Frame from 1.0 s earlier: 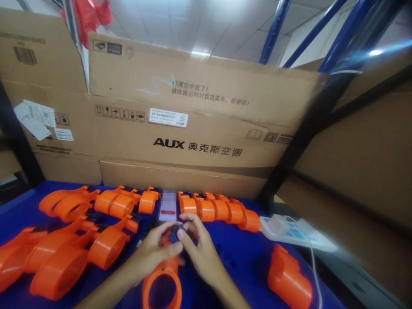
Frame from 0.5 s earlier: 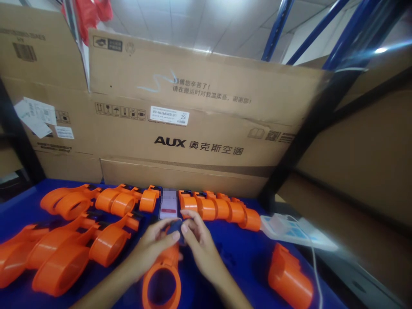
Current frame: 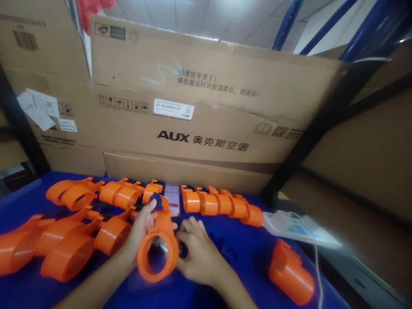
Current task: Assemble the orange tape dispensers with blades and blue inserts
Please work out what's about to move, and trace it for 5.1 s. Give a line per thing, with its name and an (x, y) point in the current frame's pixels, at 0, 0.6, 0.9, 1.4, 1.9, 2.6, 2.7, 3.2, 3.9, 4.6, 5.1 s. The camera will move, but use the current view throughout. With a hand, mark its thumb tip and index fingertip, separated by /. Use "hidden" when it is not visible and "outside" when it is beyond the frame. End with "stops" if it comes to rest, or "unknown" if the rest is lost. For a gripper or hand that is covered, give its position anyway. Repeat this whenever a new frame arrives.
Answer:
orange tape dispenser: (164, 262) (160, 258) (173, 248) (167, 254) (190, 239) (189, 236) (189, 234) (181, 213) (175, 214) (188, 248) (187, 218)
flat blue plastic insert: hidden (201, 222) (193, 202) (193, 224) (196, 206) (188, 215) (188, 214) (185, 224) (184, 225) (181, 217) (176, 213)
small blue end cap: (169, 217) (157, 211) (166, 208) (165, 212) (171, 219) (171, 218) (171, 219) hidden hidden hidden hidden
right hand: (174, 249)/(177, 249) (195, 217)/(196, 225) (204, 210)/(203, 217) (208, 205)/(199, 218) (202, 214)/(198, 201) (192, 223)/(191, 205) (192, 223)/(193, 201) (185, 232)/(187, 208) (184, 234)/(187, 207) (200, 218)/(189, 214) (202, 216)/(199, 204)

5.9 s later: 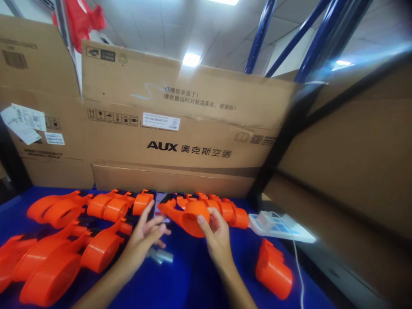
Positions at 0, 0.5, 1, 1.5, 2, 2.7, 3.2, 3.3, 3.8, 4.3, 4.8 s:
orange tape dispenser: (189, 216) (226, 206) (227, 224) (225, 231) (223, 234) (230, 233) stops
orange tape dispenser: (212, 204) (212, 204) (212, 204) (212, 204) (212, 204) (206, 203) (210, 200) (213, 197) (168, 217) (149, 241) (146, 248)
left hand: (164, 223)/(155, 201) (181, 268)/(188, 246) (186, 300)/(199, 278) (185, 297)/(196, 279) (183, 292)/(194, 278) (182, 286)/(192, 274) (182, 283)/(191, 274) (180, 275)/(190, 266) (154, 214)/(154, 204) (151, 210)/(148, 222) (152, 212)/(151, 218)
right hand: (201, 213)/(201, 214) (233, 207)/(232, 204) (241, 208)/(236, 214) (232, 209)/(231, 214) (228, 215)/(234, 212) (209, 202)/(212, 198) (214, 196)/(218, 194) (217, 193)/(221, 190) (164, 233)/(166, 216) (175, 239)/(176, 241) (176, 243)/(172, 243)

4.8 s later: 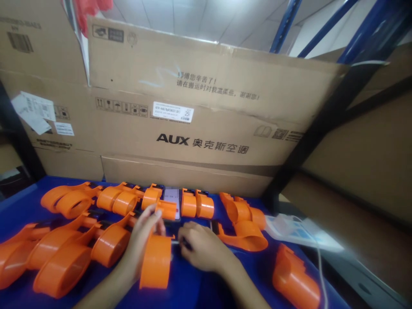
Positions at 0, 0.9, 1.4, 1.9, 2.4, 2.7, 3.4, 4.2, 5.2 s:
orange tape dispenser: (158, 251) (160, 256) (161, 256) (160, 258) (170, 257) (170, 258) (164, 255) (160, 252) (161, 255)
silver metal blade: (176, 243) (191, 208) (190, 209) (187, 214) (181, 211) (175, 211) hidden hidden hidden
left hand: (162, 210)/(161, 216) (165, 210)/(164, 218) (166, 210)/(167, 221) (168, 214)/(169, 223) (171, 216)/(172, 220) (172, 218)/(173, 213) (166, 214)/(166, 219) (163, 210)/(161, 217) (164, 212)/(164, 214)
right hand: (187, 242)/(183, 243) (193, 208)/(190, 207) (192, 210)/(187, 210) (190, 213)/(184, 211) (189, 210)/(187, 216) (182, 220)/(177, 227) (198, 213)/(195, 198) (193, 215)/(188, 206) (185, 228)/(183, 226)

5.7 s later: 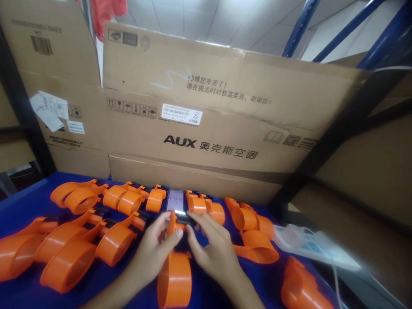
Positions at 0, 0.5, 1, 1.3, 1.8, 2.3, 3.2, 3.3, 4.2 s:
orange tape dispenser: (174, 269) (175, 275) (174, 279) (174, 279) (174, 278) (174, 274) (173, 271) stops
small blue end cap: hidden hidden hidden hidden (193, 239) (193, 244) (193, 221) (189, 221) (186, 228)
black and silver blade holder: (183, 217) (179, 224) (178, 224) (178, 224) (178, 224) (177, 221) (174, 218) stops
left hand: (182, 229)/(181, 214) (183, 231)/(181, 224) (184, 234)/(180, 225) (183, 234)/(180, 227) (184, 233)/(181, 225) (183, 232)/(181, 222) stops
right hand: (191, 226)/(186, 213) (215, 214)/(206, 221) (217, 242)/(218, 252) (204, 243)/(207, 255) (190, 240)/(196, 239) (191, 250)/(192, 238) (193, 221)/(187, 207) (189, 224)/(186, 212) (189, 231)/(192, 240)

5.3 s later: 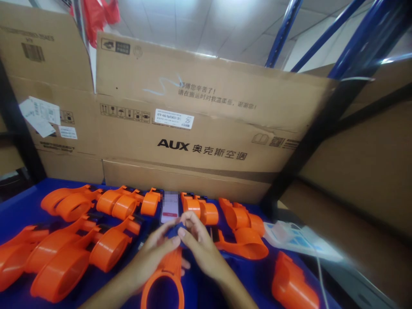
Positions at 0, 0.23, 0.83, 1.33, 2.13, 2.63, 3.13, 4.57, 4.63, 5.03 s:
orange tape dispenser: (165, 279) (165, 279) (153, 264) (153, 269) (172, 262) (175, 264) (178, 254) (172, 227) (171, 226) (168, 225)
flat blue plastic insert: hidden hidden (178, 258) (178, 259) (179, 213) (189, 214) (185, 221) (187, 232) (186, 231) (182, 235)
small blue end cap: (174, 231) (173, 230) (152, 213) (152, 215) (159, 219) (165, 223) (165, 221) hidden hidden hidden
left hand: (180, 234)/(181, 219) (179, 234)/(182, 219) (149, 207)/(165, 207) (150, 208)/(164, 206) (162, 216)/(166, 211) (166, 222)/(167, 214) (166, 219)/(166, 209) (173, 235)/(166, 204) (173, 232)/(166, 205) (172, 227)/(165, 213)
right hand: (179, 228)/(181, 224) (179, 226)/(181, 218) (170, 262)/(171, 257) (172, 259)/(169, 262) (197, 213)/(199, 215) (191, 218)/(193, 216) (190, 222)/(187, 212) (178, 243)/(184, 210) (177, 244)/(184, 210) (175, 246)/(179, 213)

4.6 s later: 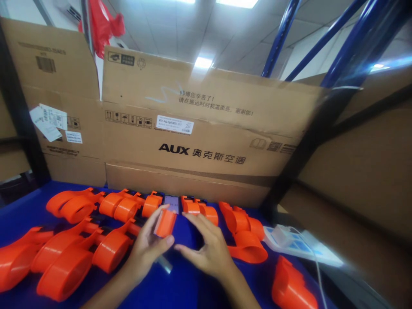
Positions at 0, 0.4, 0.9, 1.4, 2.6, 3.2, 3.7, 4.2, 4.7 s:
orange tape dispenser: (171, 228) (168, 227) (167, 227) (182, 243) (234, 203) (225, 212) (225, 212) (227, 222) (227, 222)
left hand: (173, 233)/(167, 207) (172, 229)/(166, 215) (169, 229)/(162, 217) (161, 227)/(162, 209) (158, 216)/(165, 213) (163, 221)/(168, 222) stops
right hand: (177, 245)/(184, 212) (175, 247)/(179, 215) (173, 249)/(176, 219) (183, 234)/(181, 212) (238, 203)/(240, 209) (223, 204)/(233, 211) (224, 206)/(233, 202) (240, 211)/(243, 208) (243, 219)/(244, 213)

